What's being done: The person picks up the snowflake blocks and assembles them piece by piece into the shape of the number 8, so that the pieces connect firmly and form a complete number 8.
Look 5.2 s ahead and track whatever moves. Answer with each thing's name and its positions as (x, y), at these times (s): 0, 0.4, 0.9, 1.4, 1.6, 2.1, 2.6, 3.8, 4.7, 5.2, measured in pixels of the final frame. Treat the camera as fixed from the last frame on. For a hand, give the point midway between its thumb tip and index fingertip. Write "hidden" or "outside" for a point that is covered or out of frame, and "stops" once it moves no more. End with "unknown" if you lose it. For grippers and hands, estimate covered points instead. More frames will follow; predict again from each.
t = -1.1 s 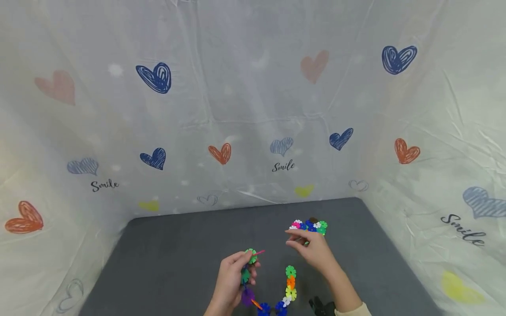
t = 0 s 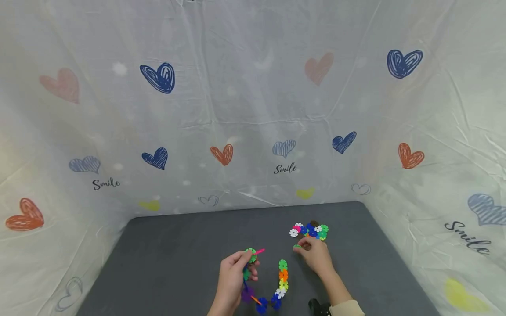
multicolored snowflake block chain: (265, 280) (265, 274) (266, 275) (269, 274) (267, 272) (267, 271) (262, 261) (271, 262) (263, 269) (265, 270)
pink snowflake block: (260, 251) (260, 248) (261, 249) (265, 249) (263, 249) (264, 251) (242, 237) hidden (247, 256) (245, 255)
green snowflake block: (297, 246) (276, 238) (269, 243) (271, 242) (281, 239) (271, 244) (248, 230) (255, 239) (252, 245) (249, 244)
left hand: (254, 254) (254, 249) (255, 252) (258, 251) (256, 250) (257, 251) (238, 243) (250, 242) (248, 246) (246, 247)
right hand: (295, 248) (275, 240) (267, 244) (269, 244) (277, 243) (269, 247) (281, 241) (287, 239) (306, 237) (311, 238)

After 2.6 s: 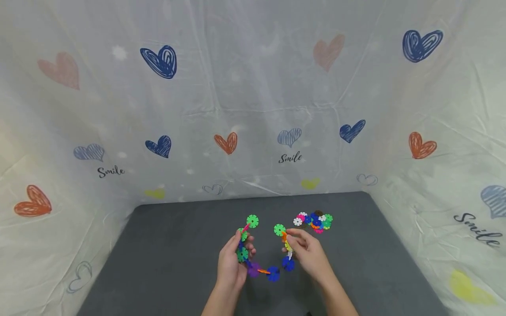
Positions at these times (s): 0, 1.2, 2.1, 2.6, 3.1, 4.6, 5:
multicolored snowflake block chain: (266, 251) (275, 252) (267, 259) (269, 260) (266, 259) (276, 266) (274, 269)
pink snowflake block: (247, 227) hidden (252, 245) (249, 245) (248, 245) (258, 249) (256, 248)
green snowflake block: (252, 220) (259, 230) (256, 235) (253, 235) (252, 235) (263, 239) (264, 242)
orange snowflake block: (315, 226) (315, 226) (315, 226) (315, 226) (312, 226) (273, 242) (270, 245)
left hand: (242, 232) (254, 232) (252, 236) (251, 236) (250, 236) (261, 239) (261, 241)
right hand: (285, 232) (292, 230) (310, 227) (315, 228) (315, 225) (274, 242) (270, 244)

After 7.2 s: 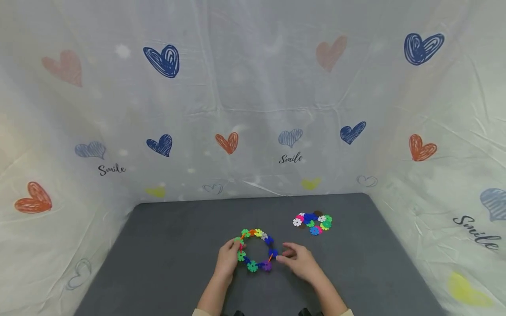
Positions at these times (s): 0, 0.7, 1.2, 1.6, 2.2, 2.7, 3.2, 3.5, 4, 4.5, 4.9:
multicolored snowflake block chain: (257, 250) (257, 252) (259, 248) (259, 249) (259, 248) (260, 249) (263, 248) (261, 248) (258, 236) (253, 244) (255, 245)
green snowflake block: (239, 241) hidden hidden hidden hidden hidden (250, 239) (248, 237) hidden hidden hidden
orange snowflake block: (242, 237) hidden hidden hidden hidden hidden (255, 235) (254, 233) hidden hidden hidden
left hand: (236, 239) (246, 254) (250, 250) (253, 249) (254, 248) (257, 241) (276, 256) (276, 260) (260, 237) (248, 235) (256, 228)
right hand: (279, 249) (266, 255) (265, 249) (264, 249) (264, 250) (283, 238) (316, 230) (317, 233) (311, 233) (307, 233) (259, 233)

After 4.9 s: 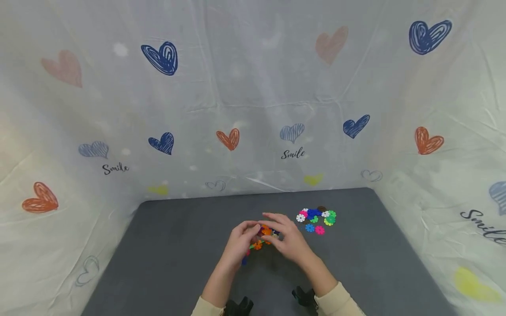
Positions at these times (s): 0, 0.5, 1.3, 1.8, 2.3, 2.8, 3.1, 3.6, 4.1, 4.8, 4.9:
multicolored snowflake block chain: (258, 241) (261, 239) (263, 238) (266, 240) (269, 247) (274, 254) (274, 254) (262, 233) (252, 238) (263, 235) (267, 240)
pink snowflake block: hidden (247, 243) hidden hidden hidden (254, 263) (256, 263) hidden hidden hidden hidden
orange snowflake block: hidden (259, 241) (252, 247) (258, 251) (259, 264) (265, 274) (267, 275) hidden hidden hidden hidden
left hand: (258, 224) (244, 245) (254, 230) (258, 233) (261, 236) (262, 238) (263, 238) (260, 236) (253, 253) (261, 239) (261, 234)
right hand: (261, 230) (263, 226) (271, 227) (270, 228) (273, 227) (272, 228) (271, 228) (293, 216) (281, 239) (270, 234) (272, 231)

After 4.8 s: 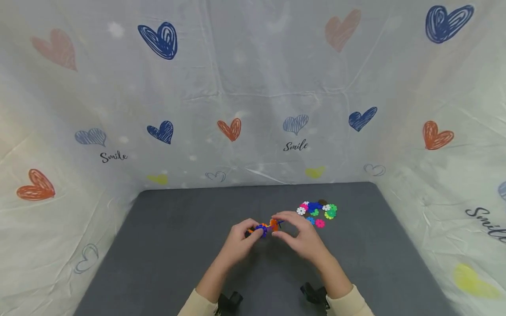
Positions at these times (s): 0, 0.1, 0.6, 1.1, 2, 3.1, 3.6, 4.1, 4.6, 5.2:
multicolored snowflake block chain: (264, 229) (268, 234) (277, 237) (277, 238) (273, 240) (277, 236) (277, 236) (277, 238) (278, 237) (276, 222)
green snowflake block: hidden hidden (261, 257) (261, 254) (253, 253) (262, 253) (262, 254) (261, 257) (262, 256) (258, 230)
orange snowflake block: hidden hidden (271, 261) (269, 258) (262, 256) (271, 257) (270, 258) (269, 260) (271, 259) (265, 230)
left hand: (261, 232) (262, 228) (263, 215) (265, 220) (261, 225) (267, 218) stops
right hand: (271, 228) (273, 226) (283, 208) (280, 217) (274, 223) (279, 215) (280, 213) (281, 214) (280, 215) (290, 203)

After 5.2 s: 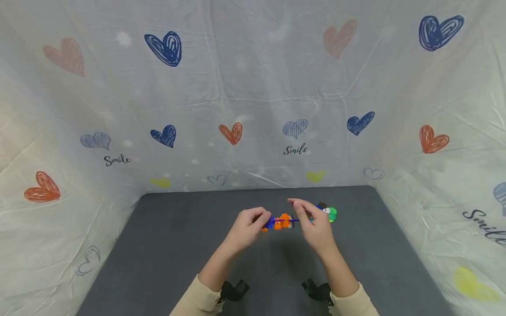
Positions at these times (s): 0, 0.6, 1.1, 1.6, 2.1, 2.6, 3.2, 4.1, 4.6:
multicolored snowflake block chain: (276, 224) (265, 230) (263, 229) (262, 221) (268, 220) (268, 224) (253, 239) stops
pink snowflake block: hidden hidden hidden (251, 219) (253, 216) (254, 221) (235, 244) (234, 242) (235, 238)
green snowflake block: (258, 231) (256, 215) (256, 214) (255, 212) (257, 210) (258, 216) (236, 238) (234, 235) (237, 231)
orange snowflake block: (265, 232) (262, 213) (262, 213) (259, 208) (262, 206) (263, 211) (239, 233) (238, 229) (242, 227)
pink snowflake block: hidden (321, 227) (319, 226) (294, 230) (289, 228) (284, 230) (271, 233) (269, 236) (272, 238)
light blue snowflake block: hidden (310, 223) (310, 223) (310, 223) (310, 223) (310, 223) (310, 223) (285, 234) (278, 237)
left hand: (268, 220) (257, 234) (271, 244) (275, 234) (280, 234) (280, 236) (268, 242) (269, 239) (270, 239)
right hand: (290, 205) (279, 240) (315, 227) (296, 229) (289, 227) (285, 230) (314, 224) (286, 232) (278, 234)

